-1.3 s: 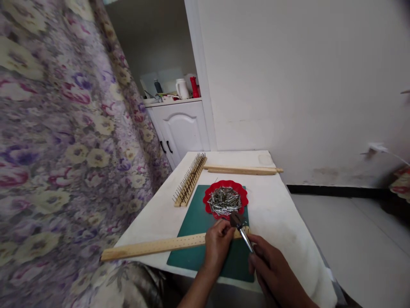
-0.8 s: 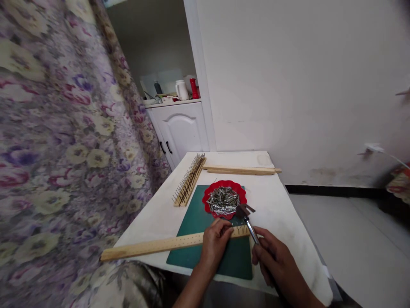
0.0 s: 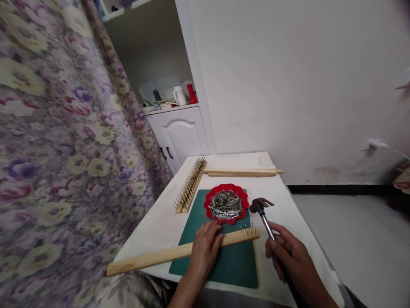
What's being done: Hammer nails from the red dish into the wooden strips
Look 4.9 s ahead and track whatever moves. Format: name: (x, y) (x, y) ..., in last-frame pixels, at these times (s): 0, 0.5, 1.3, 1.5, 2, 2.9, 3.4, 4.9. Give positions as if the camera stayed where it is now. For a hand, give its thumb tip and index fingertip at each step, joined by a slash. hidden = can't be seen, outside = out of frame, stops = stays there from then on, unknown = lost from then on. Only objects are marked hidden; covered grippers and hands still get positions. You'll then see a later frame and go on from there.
claw hammer: (272, 238) (272, 236) (273, 244) (275, 244) (272, 247) (273, 245) (274, 246) (269, 254)
steel nail: hidden hidden hidden (235, 222) (254, 254) (240, 233) stops
left hand: (222, 234)/(224, 230) (220, 215)/(223, 216) (229, 219)/(233, 222) (234, 227)/(238, 231) (260, 258)/(256, 256) (240, 235)/(242, 238) stops
right hand: (269, 237)/(264, 225) (270, 236)/(265, 224) (265, 240)/(262, 226) (265, 242)/(264, 225) (264, 246)/(262, 229) (266, 244)/(265, 228) (269, 246)/(265, 230) (269, 257)/(259, 242)

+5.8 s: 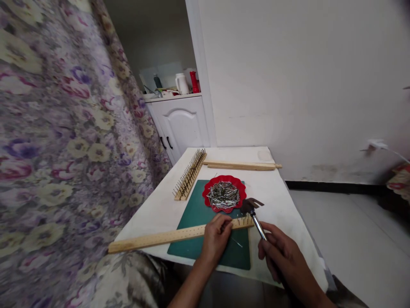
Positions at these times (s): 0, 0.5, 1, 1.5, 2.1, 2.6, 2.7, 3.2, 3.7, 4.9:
claw hammer: (264, 237) (264, 237) (265, 236) (265, 234) (264, 234) (260, 235) (257, 235) (250, 235) (250, 236) (266, 228)
steel nail: (240, 245) (240, 245) (235, 226) (231, 209) (234, 216) (235, 218) (236, 218) (235, 219) (236, 220) (239, 219)
left hand: (231, 224)/(234, 225) (236, 244)/(240, 248) (233, 242)/(235, 246) (231, 212)/(229, 214) (232, 215)/(233, 217) (234, 217)/(234, 219) (234, 217)/(235, 220) (234, 218)/(233, 223) (234, 219)/(233, 223) (214, 232)/(215, 225)
right hand: (262, 237)/(255, 225) (261, 236)/(255, 225) (261, 235)/(256, 224) (261, 235)/(255, 223) (261, 235)/(255, 224) (256, 236)/(251, 224) (253, 236)/(248, 223) (247, 236)/(242, 224) (247, 238)/(242, 225) (265, 227)/(260, 216)

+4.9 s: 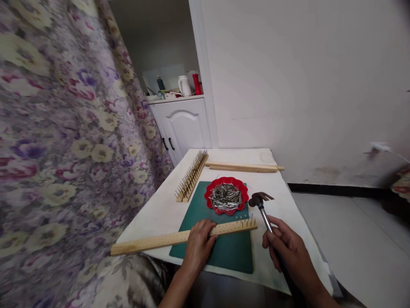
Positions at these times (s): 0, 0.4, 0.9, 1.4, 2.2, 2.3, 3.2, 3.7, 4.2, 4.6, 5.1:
steel nail: hidden hidden hidden hidden hidden hidden (254, 225) (256, 234) (235, 222) (240, 221) (241, 222)
left hand: (216, 234)/(218, 227) (219, 229)/(220, 223) (230, 193)/(231, 193) (226, 191)/(229, 192) (220, 202)/(220, 205) (220, 203)/(220, 207) (249, 225)/(252, 231) (257, 238)/(256, 238) (235, 224)/(235, 226) (239, 223)/(241, 226) (239, 223)/(241, 225)

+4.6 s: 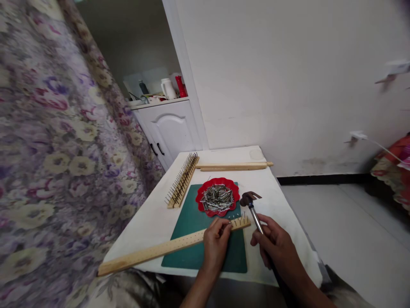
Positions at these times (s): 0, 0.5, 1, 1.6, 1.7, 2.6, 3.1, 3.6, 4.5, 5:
claw hammer: (261, 231) (259, 232) (249, 243) (248, 244) (248, 245) (247, 245) (247, 245) (256, 236) (256, 230) (258, 224)
left hand: (230, 225)/(232, 228) (229, 225)/(232, 227) (229, 227)/(232, 229) (228, 228)/(230, 232) (228, 228)/(230, 232) (228, 228)/(229, 233) (227, 229)/(228, 235) (226, 229)/(229, 230) (214, 238)/(215, 231) (209, 206)/(213, 209)
right hand: (254, 230)/(253, 217) (254, 233)/(250, 220) (248, 247)/(240, 235) (247, 250)/(239, 237) (247, 249)/(239, 237) (245, 247)/(239, 237) (245, 249)/(239, 237) (252, 236)/(247, 225) (253, 230)/(249, 220) (255, 222)/(252, 214)

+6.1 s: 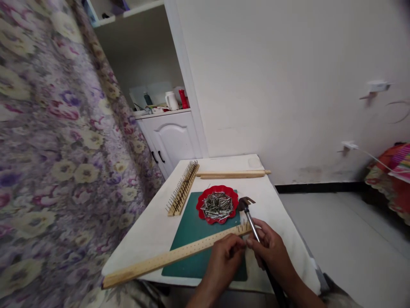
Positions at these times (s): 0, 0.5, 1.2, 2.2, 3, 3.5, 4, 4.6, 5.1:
claw hammer: (257, 236) (259, 236) (260, 236) (249, 243) (248, 244) (251, 239) (256, 236) (256, 236) (259, 237)
steel nail: (245, 244) (228, 230) (232, 227) (233, 227) (232, 226) (233, 226) (233, 228) hidden hidden
left hand: (244, 249)/(245, 254) (229, 232)/(229, 235) (232, 226)/(233, 229) (232, 228)/(233, 232) (232, 228)/(233, 231) (232, 229)/(233, 231) (213, 218)/(215, 218) (215, 216)/(217, 219) (248, 251)/(243, 249)
right hand: (247, 236)/(248, 221) (252, 235)/(250, 221) (253, 237)/(251, 223) (247, 245)/(242, 234) (245, 246)/(240, 234) (248, 242)/(244, 230) (251, 236)/(248, 226) (251, 236)/(248, 224) (253, 236)/(252, 223)

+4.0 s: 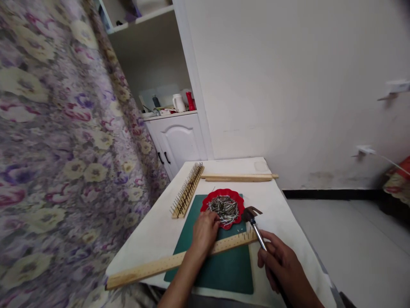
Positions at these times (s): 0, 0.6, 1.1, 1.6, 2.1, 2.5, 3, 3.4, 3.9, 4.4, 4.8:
claw hammer: (264, 246) (264, 246) (268, 247) (266, 249) (268, 248) (268, 248) (262, 258) stops
steel nail: hidden hidden (254, 257) (249, 252) (240, 236) stops
left hand: (218, 223)/(220, 223) (220, 221)/(222, 224) (255, 262)/(250, 259) (244, 250)/(243, 252) (239, 238)/(242, 242) (240, 238)/(243, 241) (238, 240)/(242, 244) stops
right hand: (259, 246)/(255, 234) (259, 246)/(256, 232) (261, 246)/(259, 231) (260, 248)/(257, 233) (261, 248)/(258, 231) (262, 249)/(259, 231) (261, 263)/(252, 250) (260, 268)/(250, 252) (261, 262)/(253, 248) (260, 267)/(250, 251) (259, 262)/(252, 247)

